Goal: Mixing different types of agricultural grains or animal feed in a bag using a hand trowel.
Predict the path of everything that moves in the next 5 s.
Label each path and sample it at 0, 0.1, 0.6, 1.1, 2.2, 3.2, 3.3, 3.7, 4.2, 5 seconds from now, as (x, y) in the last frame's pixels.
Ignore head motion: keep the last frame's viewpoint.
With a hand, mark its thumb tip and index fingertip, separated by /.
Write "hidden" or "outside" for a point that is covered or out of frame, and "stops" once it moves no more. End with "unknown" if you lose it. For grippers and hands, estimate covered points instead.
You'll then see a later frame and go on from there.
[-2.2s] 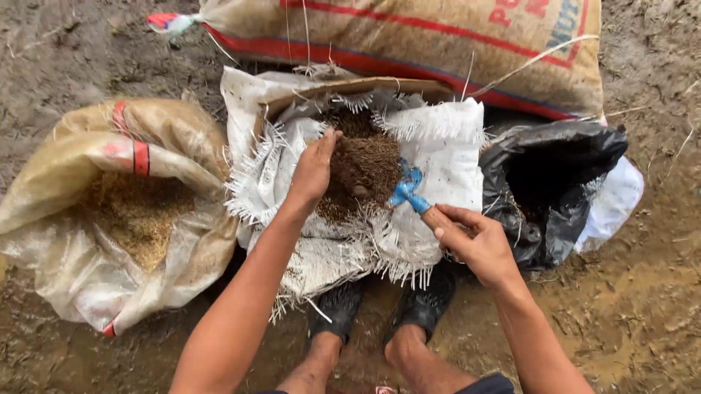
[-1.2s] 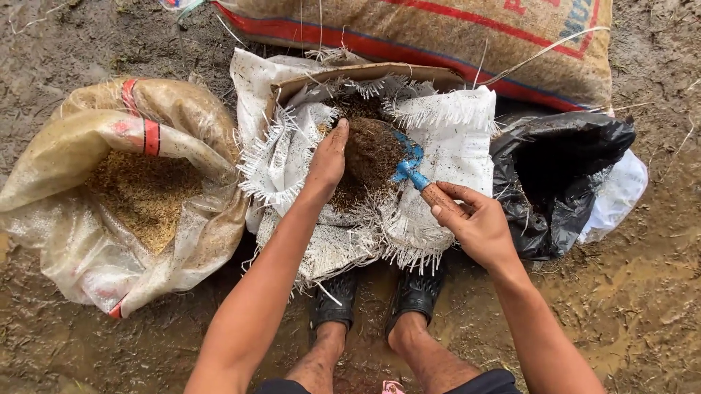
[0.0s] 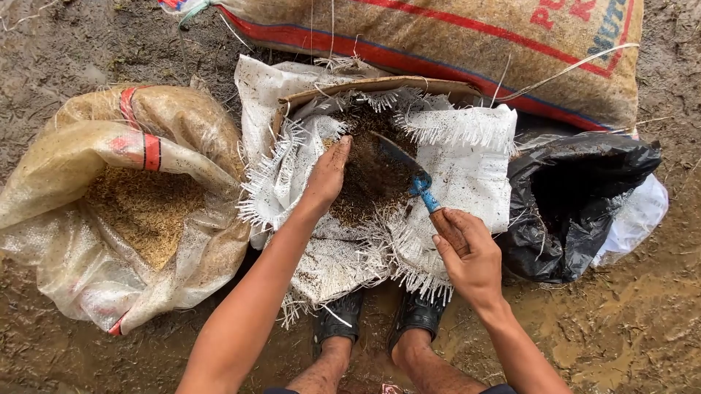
blue hand trowel with wooden handle: (425, 195) (424, 195) (440, 174) (411, 178) (424, 189) (440, 184) (430, 192) (408, 195) (431, 207) (446, 198)
left hand: (343, 141)/(340, 148) (345, 141)/(342, 144) (340, 146)/(325, 145) (364, 130)/(348, 141) (339, 144)/(331, 157) (350, 158)/(335, 154) (357, 173)/(334, 165) (362, 141)/(350, 147) (377, 202)/(338, 185) (399, 232)/(381, 204)
right hand: (436, 234)/(447, 209) (437, 234)/(445, 212) (450, 209)/(454, 185) (417, 212)/(424, 189) (431, 225)/(440, 201) (441, 220)/(449, 197) (432, 230)/(439, 206) (418, 232)/(426, 214) (433, 247)/(436, 221) (476, 224)/(471, 195)

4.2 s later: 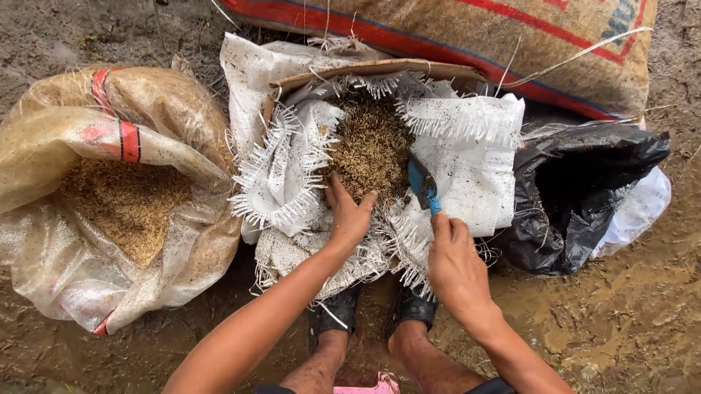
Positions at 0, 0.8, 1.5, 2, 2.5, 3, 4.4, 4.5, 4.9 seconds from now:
blue hand trowel with wooden handle: (433, 201) (450, 193) (417, 187) (398, 185) (429, 165) (438, 174) (457, 159) (469, 165) (501, 147)
left hand: (375, 197)/(335, 178) (399, 228)/(379, 197) (423, 272)/(409, 252) (433, 296)/(412, 269) (432, 294)/(419, 261) (436, 293)/(421, 265) (420, 267)/(411, 264) (405, 226)/(389, 228) (387, 159)/(410, 127)
right hand: (434, 244)/(438, 216) (480, 222)/(475, 190) (456, 179)/(445, 191) (434, 177)/(425, 183) (457, 161)/(478, 172) (460, 165)/(474, 171) (470, 162)/(490, 162) (495, 176)/(506, 167) (537, 185)/(533, 163)

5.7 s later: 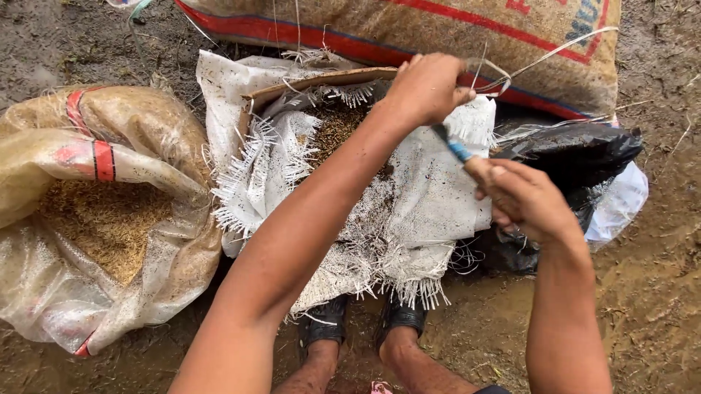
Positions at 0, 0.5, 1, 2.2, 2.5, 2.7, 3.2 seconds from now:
blue hand trowel with wooden handle: (459, 151) (490, 160) (506, 168) (387, 174) (385, 184) (401, 166) (396, 143)
dark brown feed and grain mixture: (337, 134) (337, 134) (337, 134) (345, 155) (339, 158) stops
left hand: (479, 101)/(465, 90) (437, 143)/(434, 105) (426, 122)/(429, 105) (348, 126)/(322, 141) (316, 135)/(304, 141) (297, 104)/(290, 112) (299, 120)/(281, 122)
right hand: (492, 175)/(477, 166) (523, 186)/(499, 182) (548, 199)/(511, 194) (391, 214)/(397, 179) (403, 230)/(403, 191) (412, 216)/(415, 180) (408, 183)/(408, 147)

